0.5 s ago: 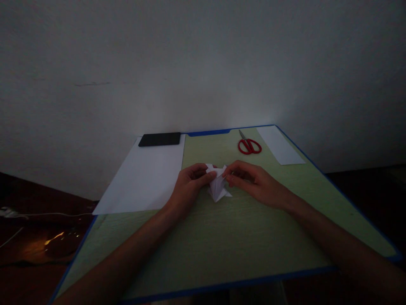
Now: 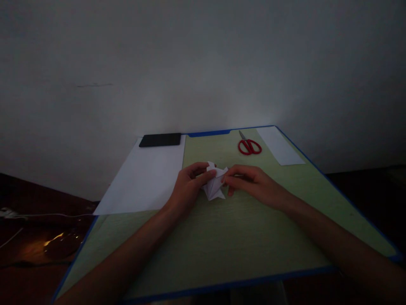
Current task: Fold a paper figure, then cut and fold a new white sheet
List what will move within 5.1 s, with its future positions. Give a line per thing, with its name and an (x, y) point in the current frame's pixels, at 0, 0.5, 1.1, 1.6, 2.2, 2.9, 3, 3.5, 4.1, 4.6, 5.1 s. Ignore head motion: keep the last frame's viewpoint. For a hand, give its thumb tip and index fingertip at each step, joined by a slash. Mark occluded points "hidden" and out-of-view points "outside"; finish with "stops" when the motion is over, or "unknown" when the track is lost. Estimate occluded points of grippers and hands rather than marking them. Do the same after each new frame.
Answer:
left hand: (217, 172)/(213, 167) (217, 172)/(212, 168) (220, 174)/(214, 171) (222, 175)/(216, 171) (218, 171)/(213, 167) (219, 172)/(215, 169) (219, 172)/(215, 169) (220, 172)/(215, 169) (220, 172)/(216, 169) (222, 172)/(219, 168) (222, 173)/(217, 159)
right hand: (225, 181)/(223, 183) (224, 180)/(226, 182) (225, 180)/(228, 176) (226, 185)/(227, 180) (231, 181)/(225, 178) (235, 186)/(226, 182) (234, 186)/(225, 183) (235, 186)/(224, 183) (234, 186)/(224, 184) (227, 187)/(222, 172) (227, 187)/(221, 166)

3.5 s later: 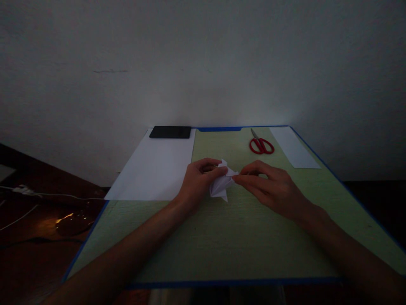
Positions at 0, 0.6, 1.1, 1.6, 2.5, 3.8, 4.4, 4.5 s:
white folded paper figure: (221, 181) (222, 182) (224, 179) (225, 181) (235, 184) (237, 186) stops
left hand: (229, 169)/(224, 165) (230, 169)/(224, 165) (232, 168)/(228, 165) (232, 169)/(227, 155) (236, 176)/(229, 167) (238, 179)/(235, 169) stops
right hand: (244, 184)/(233, 180) (243, 184)/(233, 181) (236, 184)/(232, 169) (236, 184)/(231, 163) (244, 169)/(240, 167) stops

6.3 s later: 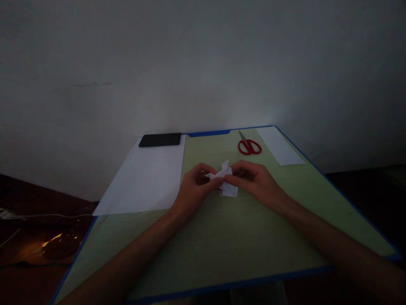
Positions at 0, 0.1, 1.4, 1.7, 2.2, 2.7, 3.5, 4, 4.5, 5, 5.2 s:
white folded paper figure: (226, 180) (227, 181) (232, 187) (231, 190) (231, 190) (229, 186) (216, 160) stops
left hand: (225, 178)/(216, 175) (226, 179)/(217, 175) (228, 180)/(223, 184) (230, 184)/(223, 187) (229, 182)/(224, 185) (227, 179)/(223, 181) (211, 169)/(203, 169) (219, 173)/(214, 170) stops
right hand: (225, 178)/(227, 178) (225, 178)/(227, 178) (229, 177)/(229, 179) (228, 181)/(231, 182) (229, 178)/(229, 181) (229, 175)/(233, 179) (223, 174)/(224, 177) (231, 171)/(233, 173) stops

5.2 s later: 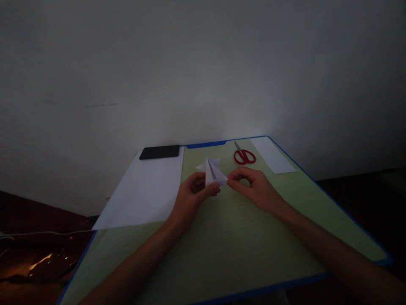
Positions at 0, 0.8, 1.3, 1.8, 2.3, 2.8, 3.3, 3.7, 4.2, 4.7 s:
white folded paper figure: (213, 172) (208, 176) (212, 175) (213, 178) (220, 188) (219, 189) (220, 203) (223, 208) (225, 215) (225, 219)
left hand: (219, 184)/(215, 181) (217, 184)/(214, 193) (219, 185)/(216, 187) (221, 187)/(216, 190) (224, 192)/(220, 197) (214, 182)/(214, 176) (218, 189)/(218, 190) (220, 195)/(222, 197) (224, 203)/(227, 206) (225, 206)/(228, 210)
right hand: (229, 181)/(229, 183) (225, 187)/(226, 188) (223, 184)/(227, 188) (220, 189)/(225, 191) (228, 179)/(226, 169) (225, 184)/(225, 184) (223, 191)/(222, 192) (227, 193)/(228, 198) (230, 203)/(231, 207) (231, 207)/(230, 209)

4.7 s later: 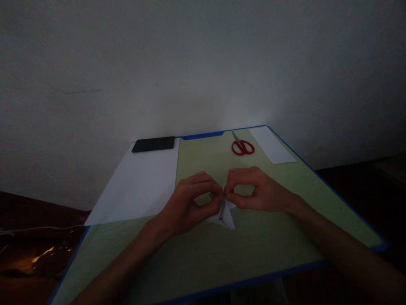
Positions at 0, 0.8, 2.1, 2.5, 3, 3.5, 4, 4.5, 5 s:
white folded paper figure: (222, 211) (222, 208) (218, 201) (218, 199) (220, 177) (222, 178) (222, 179) (215, 170) (220, 173)
left hand: (222, 198)/(225, 202) (223, 195)/(221, 195) (219, 186)/(217, 190) (221, 185)/(217, 188) (223, 187)/(219, 188) (224, 189)/(220, 191) (220, 180)/(221, 185) (213, 174)/(215, 176) (218, 178)/(217, 176)
right hand: (228, 198)/(228, 201) (224, 191)/(227, 193) (221, 193)/(223, 193) (222, 190)/(225, 191) (227, 169)/(229, 169) (222, 181)/(224, 180) (223, 174)/(227, 177) (217, 180)/(222, 186) (220, 176)/(222, 173)

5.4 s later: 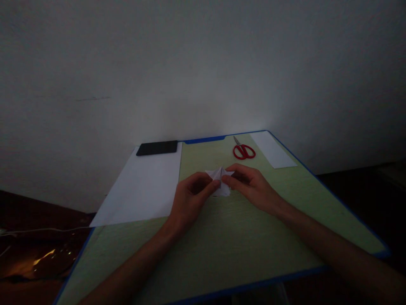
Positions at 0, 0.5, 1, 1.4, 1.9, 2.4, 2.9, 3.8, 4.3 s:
white folded paper figure: (220, 180) (220, 188) (219, 187) (219, 186) (219, 188) (221, 186) (213, 176) (217, 179) (220, 181)
left hand: (220, 183)/(214, 188) (221, 184)/(215, 190) (220, 183)/(215, 181) (219, 182)/(214, 182) (219, 182)/(215, 181) (222, 184)/(217, 181) (214, 178)/(207, 174) (213, 179)/(202, 159) (214, 187)/(220, 174)
right hand: (221, 180)/(222, 180) (221, 183)/(223, 185) (221, 183)/(221, 184) (220, 190)/(221, 185) (221, 184)/(220, 185) (220, 181)/(221, 180) (222, 182)/(220, 168) (221, 187)/(223, 174) (228, 174)/(223, 173)

